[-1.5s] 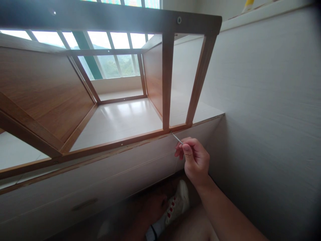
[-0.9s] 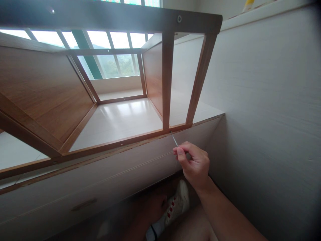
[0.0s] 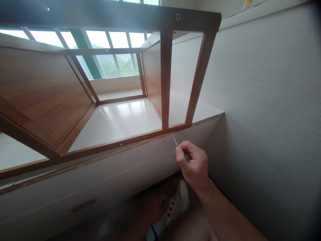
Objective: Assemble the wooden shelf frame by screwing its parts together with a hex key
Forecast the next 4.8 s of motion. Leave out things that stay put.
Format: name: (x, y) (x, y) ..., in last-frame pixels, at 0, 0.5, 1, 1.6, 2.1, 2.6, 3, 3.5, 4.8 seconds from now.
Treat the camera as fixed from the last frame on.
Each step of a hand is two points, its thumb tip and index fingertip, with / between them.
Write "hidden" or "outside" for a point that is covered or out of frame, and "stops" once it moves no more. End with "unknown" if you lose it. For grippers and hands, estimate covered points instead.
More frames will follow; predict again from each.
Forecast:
right hand: (176, 149)/(178, 157) (176, 149)/(179, 160) (174, 146)/(173, 161) (174, 151)/(173, 144) stops

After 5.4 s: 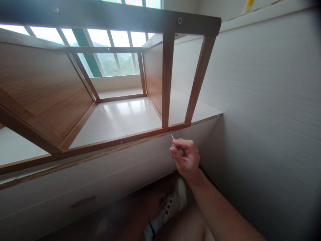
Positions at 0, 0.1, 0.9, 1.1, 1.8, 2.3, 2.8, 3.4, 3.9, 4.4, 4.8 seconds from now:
right hand: (171, 151)/(173, 144) (171, 150)/(173, 143) (172, 148)/(172, 148) (173, 148)/(173, 146) (172, 147)/(178, 149) (174, 145)/(176, 153) (179, 139)/(177, 150) (180, 141)/(178, 150) (178, 142)/(176, 152) (177, 142)/(175, 149) (171, 145)/(174, 149)

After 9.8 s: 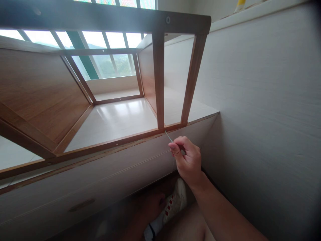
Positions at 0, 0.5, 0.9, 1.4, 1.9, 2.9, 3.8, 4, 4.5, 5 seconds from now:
right hand: (170, 145)/(173, 150) (170, 145)/(173, 151) (170, 145)/(173, 151) (168, 145)/(171, 152) (170, 142)/(164, 152) (172, 140)/(176, 154) (170, 139)/(181, 153) (169, 137)/(180, 154) (170, 135)/(174, 151) (172, 137)/(180, 150)

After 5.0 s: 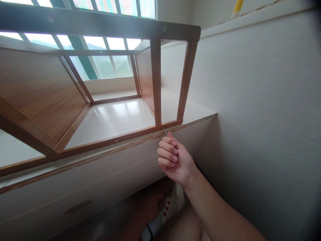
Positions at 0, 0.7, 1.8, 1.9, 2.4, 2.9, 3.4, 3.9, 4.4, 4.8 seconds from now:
left hand: (163, 203)/(161, 207) (103, 171)/(110, 163) (98, 152)/(98, 145) (98, 152)/(98, 144) stops

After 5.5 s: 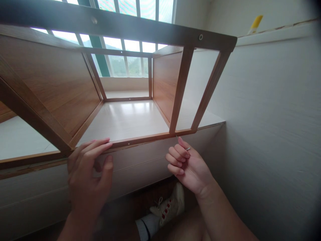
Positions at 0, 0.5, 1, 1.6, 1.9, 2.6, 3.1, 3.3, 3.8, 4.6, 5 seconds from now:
small silver hex key: (183, 144) (178, 137) (176, 140) (174, 143) (177, 142) hidden hidden hidden hidden (177, 154) (177, 156)
wooden shelf frame: (121, 89) (112, 89) (57, 92) (37, 93) (38, 97) (33, 97) stops
left hand: (112, 155)/(113, 145) (111, 157)/(115, 157) (103, 161)/(109, 161) (97, 165)/(104, 167) (96, 167)/(103, 168) (95, 168)/(103, 168) (96, 168)/(103, 168) (97, 167)/(104, 168) (97, 168)/(103, 169) stops
right hand: (180, 138)/(189, 158) (176, 138)/(191, 154) (175, 139)/(185, 156) (172, 142)/(184, 158) (174, 138)/(188, 155) (173, 143)/(183, 155) (175, 142)/(184, 154) (174, 140)/(182, 155) (172, 139)/(181, 153) (168, 138)/(181, 155) (169, 140)/(183, 156)

